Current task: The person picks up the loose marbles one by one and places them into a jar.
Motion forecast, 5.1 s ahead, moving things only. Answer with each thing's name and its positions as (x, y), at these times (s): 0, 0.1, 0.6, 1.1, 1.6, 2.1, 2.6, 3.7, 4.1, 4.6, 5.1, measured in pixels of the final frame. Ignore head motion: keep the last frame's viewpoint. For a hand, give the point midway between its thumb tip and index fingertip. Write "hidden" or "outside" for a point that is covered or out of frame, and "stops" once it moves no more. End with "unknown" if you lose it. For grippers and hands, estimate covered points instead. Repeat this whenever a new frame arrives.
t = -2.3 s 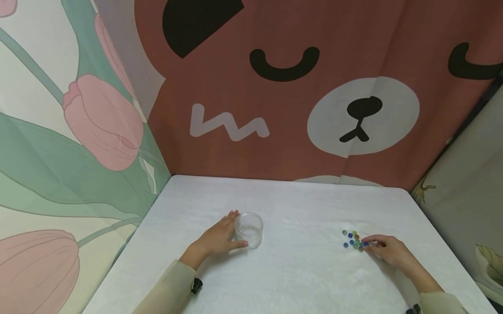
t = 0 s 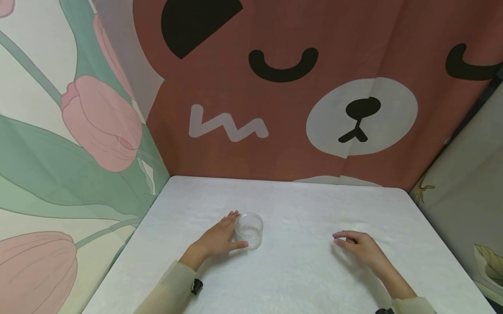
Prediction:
dark blue marble: (336, 239) (333, 237) (318, 234) (304, 232) (287, 227) (276, 225) (267, 222) (253, 221) (250, 225) (247, 231) (244, 237)
right hand: (336, 238) (334, 237) (319, 234) (306, 232) (288, 228) (276, 225) (267, 222) (253, 222) (253, 221) (253, 220) (257, 219)

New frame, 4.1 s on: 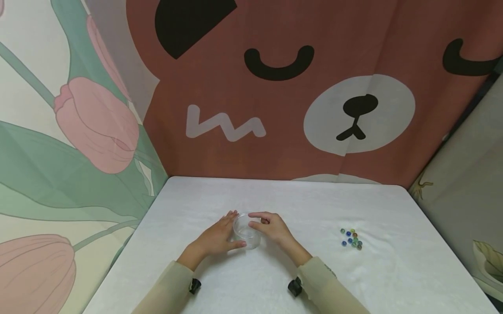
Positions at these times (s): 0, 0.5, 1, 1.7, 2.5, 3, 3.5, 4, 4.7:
dark blue marble: (248, 225) (245, 230) (242, 236) stops
right hand: (251, 221) (251, 219) (255, 219) (270, 223) (296, 224) (312, 225) (333, 225) (342, 228) (356, 234)

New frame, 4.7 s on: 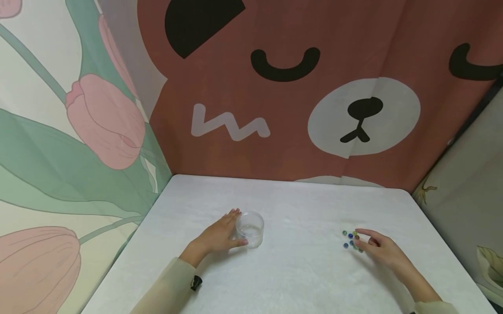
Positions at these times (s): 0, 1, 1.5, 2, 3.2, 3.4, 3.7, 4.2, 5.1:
brownish green marble: (361, 249) (361, 249) (361, 249) (361, 249) (361, 249) (361, 249) (361, 248) (359, 245) (347, 240)
right hand: (358, 236) (362, 243) (362, 242) (363, 248) (362, 251) (360, 250) (361, 251) (360, 247) (347, 242)

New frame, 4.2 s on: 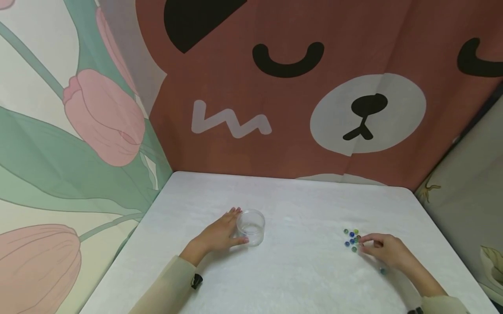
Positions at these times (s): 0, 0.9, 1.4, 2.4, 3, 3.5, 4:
brownish green marble: (361, 244) (349, 239) (340, 237) (319, 233) (306, 230) (294, 229) (280, 226)
right hand: (362, 246) (349, 241) (340, 238) (321, 234) (306, 232) (294, 230) (281, 228)

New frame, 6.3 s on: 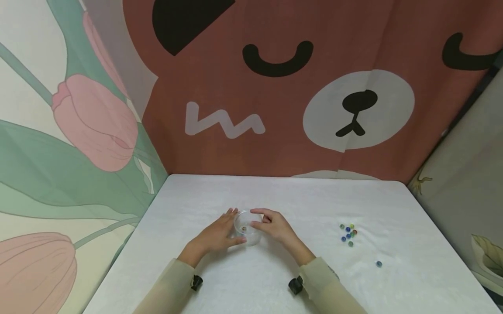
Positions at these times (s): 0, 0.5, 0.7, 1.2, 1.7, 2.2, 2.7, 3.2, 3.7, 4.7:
right hand: (253, 218) (265, 219) (272, 221) (294, 224) (315, 227) (335, 232) (357, 237) (368, 244) (372, 251) (376, 261)

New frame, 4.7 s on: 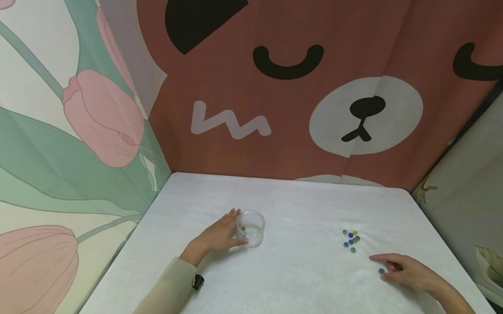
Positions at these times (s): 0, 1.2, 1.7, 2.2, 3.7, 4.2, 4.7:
teal blue marble: (381, 271) (375, 261) (367, 258) (354, 251) (322, 236) (310, 232) (298, 230)
right hand: (379, 268) (377, 263) (369, 259) (355, 252) (323, 237) (311, 233) (299, 231)

